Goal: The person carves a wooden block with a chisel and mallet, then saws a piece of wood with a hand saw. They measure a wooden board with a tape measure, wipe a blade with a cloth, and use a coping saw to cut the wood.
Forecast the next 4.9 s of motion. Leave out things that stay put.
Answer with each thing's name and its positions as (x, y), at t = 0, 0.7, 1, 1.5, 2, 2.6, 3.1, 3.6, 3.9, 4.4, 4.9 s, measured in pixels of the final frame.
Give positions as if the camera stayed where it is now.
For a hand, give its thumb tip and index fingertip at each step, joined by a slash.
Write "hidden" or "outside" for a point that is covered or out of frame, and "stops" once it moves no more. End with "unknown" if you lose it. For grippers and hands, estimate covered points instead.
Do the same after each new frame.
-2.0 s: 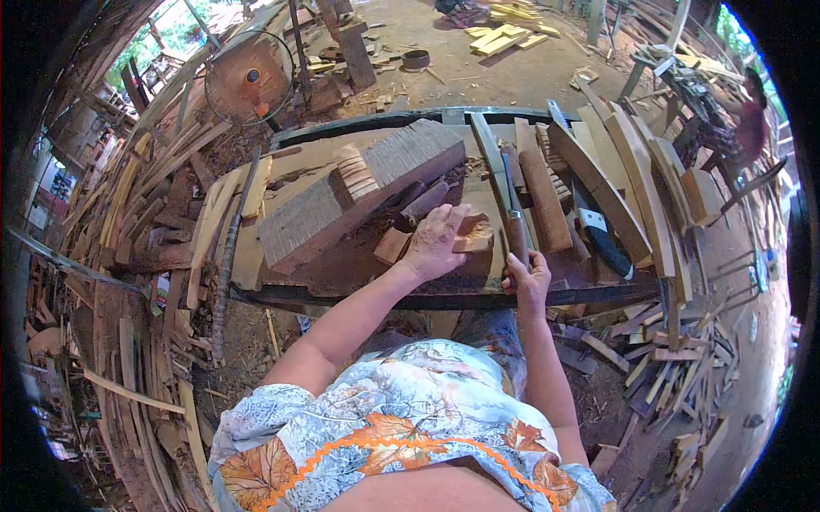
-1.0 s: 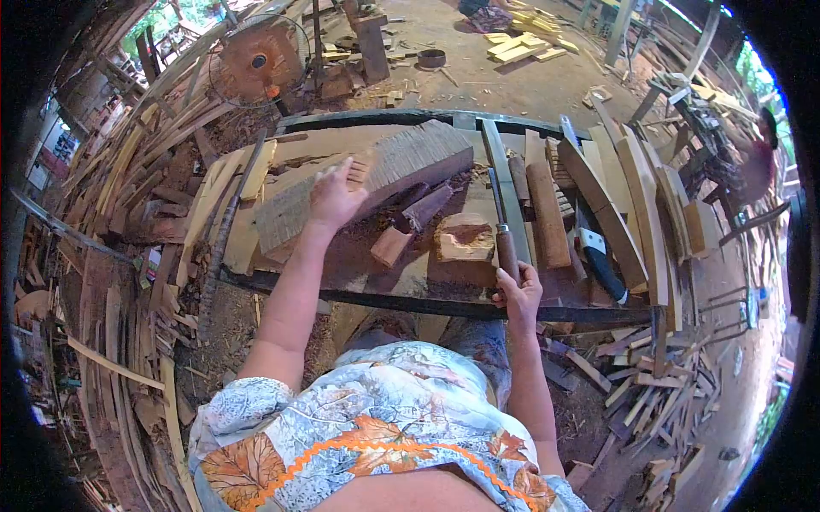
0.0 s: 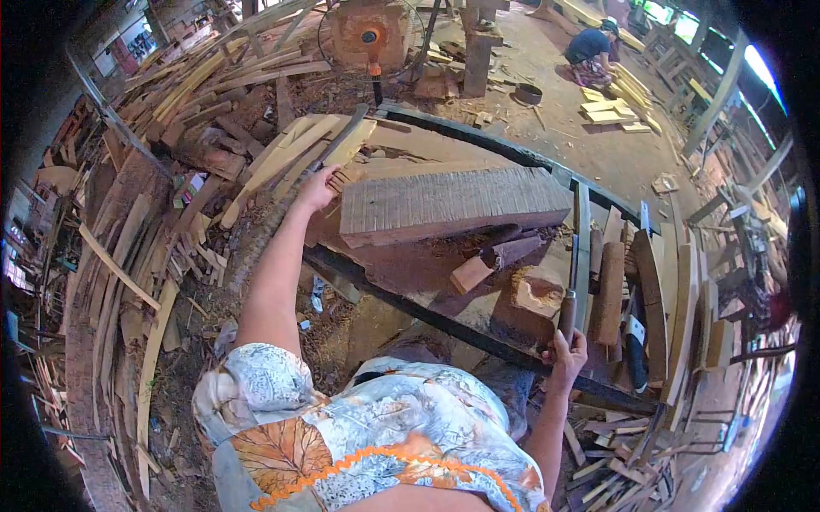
small ridged wooden block: (337, 182) (336, 203) stops
wooden-handled chisel: (569, 302) (573, 304) (574, 305) (575, 306) (578, 311) (615, 305) (590, 241) (605, 263) (607, 251) (609, 255) (609, 261)
wooden club mallet: (610, 292) (610, 292) (610, 292) (610, 292) (610, 292) (610, 292) (610, 292) (615, 290) (707, 256) (760, 282) (655, 272)
left hand: (336, 188)/(340, 166) (523, 314)/(541, 294) (524, 311)/(542, 295) (530, 308)/(543, 294) (525, 299)/(544, 277) (595, 315)/(621, 266) (599, 274)/(598, 261) (603, 297)/(602, 281) stops
right hand: (561, 331)/(566, 329) (564, 331)/(568, 328) (565, 332)/(569, 328) (565, 333)/(569, 329) (574, 338)/(578, 332) (633, 320)/(642, 298) (617, 289)/(642, 258) (605, 313)/(622, 305) (683, 302)/(690, 276) (692, 309)/(718, 286) (638, 336)/(664, 299)

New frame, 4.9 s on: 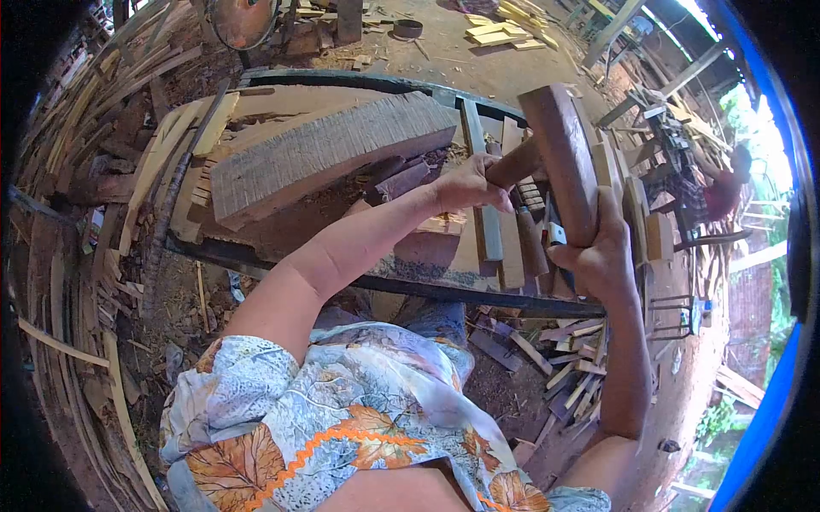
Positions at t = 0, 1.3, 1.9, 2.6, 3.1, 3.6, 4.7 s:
wooden-handled chisel: (507, 170) (514, 172) (528, 184) (525, 181) (523, 178) (523, 177) (486, 148)
wooden club mallet: (566, 173) (593, 204) (691, 209) (629, 212) (687, 238) (605, 237) (508, 247)
left hand: (509, 209)/(503, 194) (513, 212)/(505, 198) (535, 216)/(532, 199) (528, 214)/(532, 194) (532, 215)/(525, 198) (532, 212)/(531, 192) (515, 177)/(495, 173)
right hand: (563, 247)/(584, 202) (553, 269)/(576, 231) (604, 247)/(643, 223) (572, 270)/(601, 235) (590, 258)/(629, 235) (540, 273)/(564, 238) (473, 270)/(482, 265)

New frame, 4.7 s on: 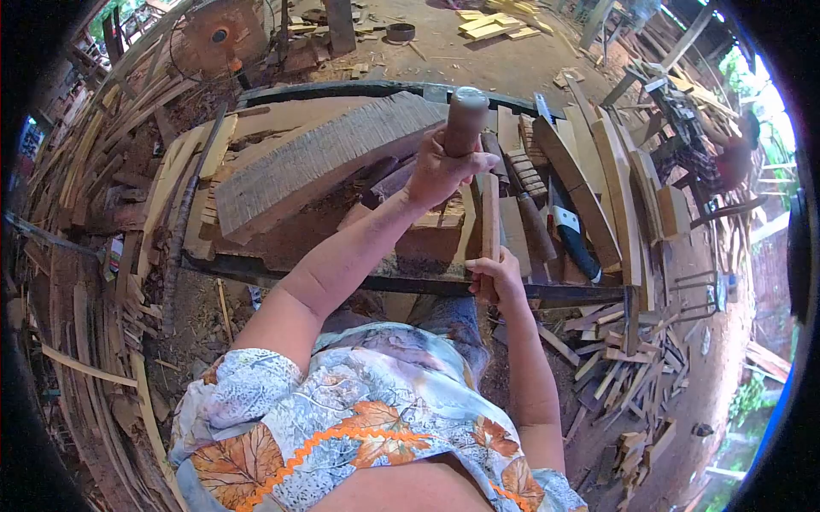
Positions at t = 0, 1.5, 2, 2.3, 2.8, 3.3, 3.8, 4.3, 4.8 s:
wooden-handled chisel: (461, 134) (510, 165) (520, 180) (514, 171) (454, 123) (505, 150) (505, 142) (515, 155) (522, 170)
wooden club mallet: (489, 230) (651, 161) (599, 183) (639, 193) (602, 219) (655, 180) (567, 152) (685, 152) (572, 170)
left hand: (495, 160)/(475, 159) (515, 206)/(506, 186) (520, 216)/(518, 195) (514, 212)/(513, 192) (487, 142)/(474, 147) (520, 184)/(508, 174) (520, 180)/(509, 169) (522, 193)/(518, 178) (535, 208)/(527, 186)
right hand: (472, 261)/(483, 256) (573, 233)/(611, 186) (553, 245)/(587, 210) (570, 238)/(610, 219) (555, 277)/(587, 247) (585, 224)/(622, 188) (562, 233)/(588, 192) (593, 222)/(630, 180) (572, 235)/(607, 201)

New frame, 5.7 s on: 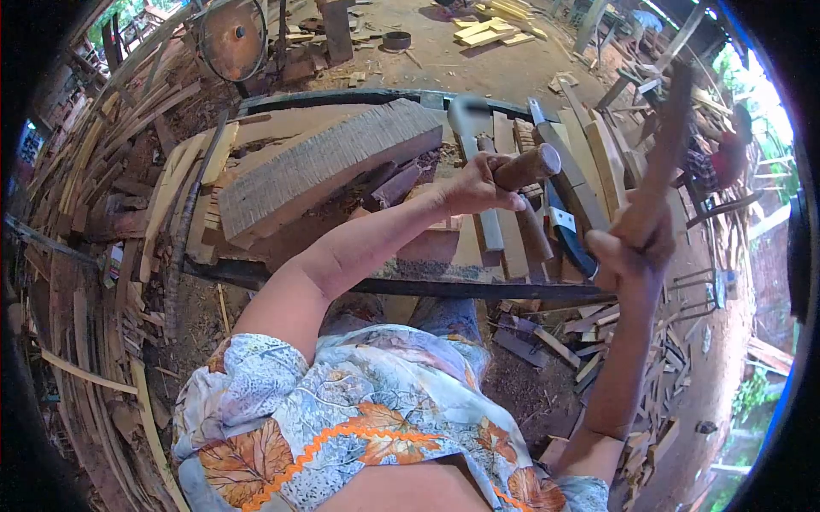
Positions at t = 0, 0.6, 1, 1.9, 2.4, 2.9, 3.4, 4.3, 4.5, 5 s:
wooden-handled chisel: (518, 173) (514, 171) (443, 134) (499, 164) (506, 163) (513, 175) (431, 133) (490, 149) (498, 158) (456, 135)
wooden club mallet: (659, 166) (597, 174) (530, 213) (558, 193) (680, 170) (568, 181) (521, 224) (617, 176) (537, 167) (538, 175)
left hand: (524, 210)/(515, 192) (517, 208)/(522, 189) (478, 157)/(466, 159) (512, 191)/(504, 179) (512, 194)/(512, 177) (520, 200)/(521, 183) (465, 147)/(452, 154) (512, 176)/(503, 169) (523, 181)/(507, 173) (483, 156)/(472, 156)
right hand: (599, 235)/(628, 200) (552, 250)/(579, 212) (502, 254)/(519, 230) (520, 234)/(539, 220) (580, 231)/(614, 185) (552, 259)/(573, 216) (495, 256)/(508, 245) (563, 226)/(591, 202) (551, 232)/(580, 195) (541, 235)/(561, 211)

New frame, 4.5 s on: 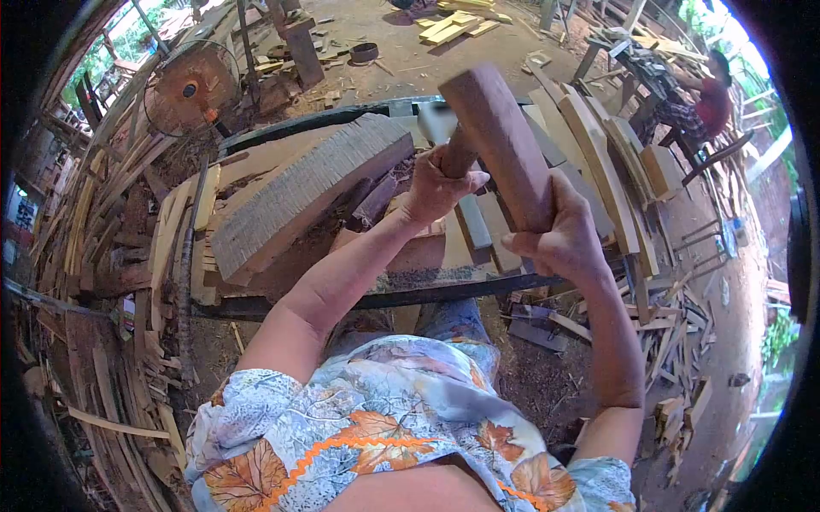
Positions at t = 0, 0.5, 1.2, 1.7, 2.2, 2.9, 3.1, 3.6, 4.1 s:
wooden-handled chisel: (457, 156) (408, 142) (456, 252) (450, 243) (466, 216) (449, 222) (449, 223) (450, 222) (456, 227)
hollowed carved wooden block: (429, 227) (429, 227) (429, 227) (433, 222) (435, 217) (429, 217) (426, 217) (416, 229) (193, 335)
wooden club mallet: (506, 156) (514, 163) (481, 207) stops
left hand: (488, 174)/(470, 170) (447, 157)/(436, 159) (473, 253)/(473, 237) (472, 258)/(495, 234) (431, 252)/(440, 215) (421, 242)/(425, 221) (416, 241)/(420, 221) (408, 253)/(406, 236) (181, 354)/(187, 340)
right hand: (520, 223)/(546, 178) (518, 226)/(537, 197) (513, 221)/(515, 215) (467, 278)/(482, 264) (475, 258)/(488, 250) (462, 260)/(471, 254) (463, 260)/(472, 255) (459, 260)/(466, 254) (457, 261)/(464, 257)

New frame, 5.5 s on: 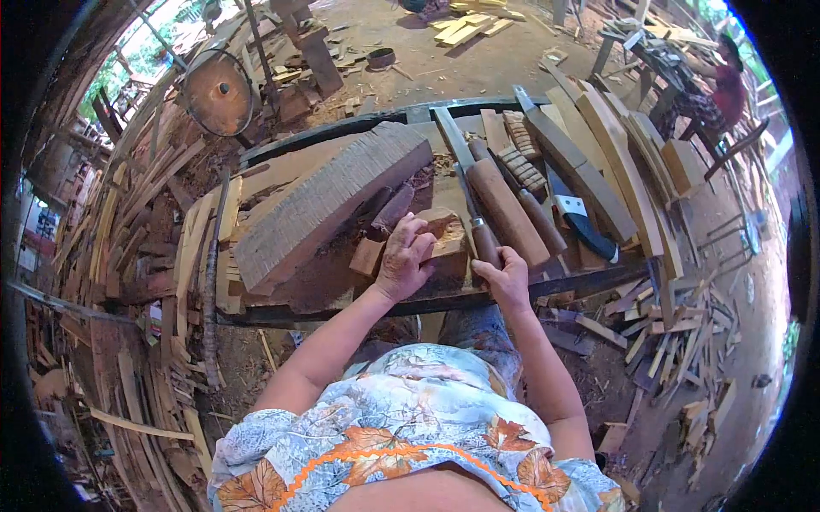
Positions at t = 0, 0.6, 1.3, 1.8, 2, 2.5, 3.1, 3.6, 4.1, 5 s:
wooden-handled chisel: (480, 230) (457, 203) stops
thick brown wooden plank: (583, 172) (583, 172) (583, 172) (583, 172) (583, 172) (583, 172) (583, 172) (569, 154) (574, 157) (541, 189)
left hand: (431, 261)/(429, 241) (434, 260)/(416, 225) (437, 256)/(429, 234) (436, 258)/(426, 235) (433, 257)/(422, 233) (432, 258)/(421, 237) (434, 257)/(423, 232) (434, 257)/(423, 233) (433, 258)/(421, 234) (431, 260)/(423, 227)
right hand: (475, 263)/(484, 258) (466, 255)/(469, 232) (573, 500)/(441, 459) (341, 468)/(300, 435) (321, 373)/(245, 405) (471, 267)/(474, 258) (512, 239)/(522, 211) (580, 192)/(588, 160) (575, 179)/(584, 158) (533, 217)/(557, 184)

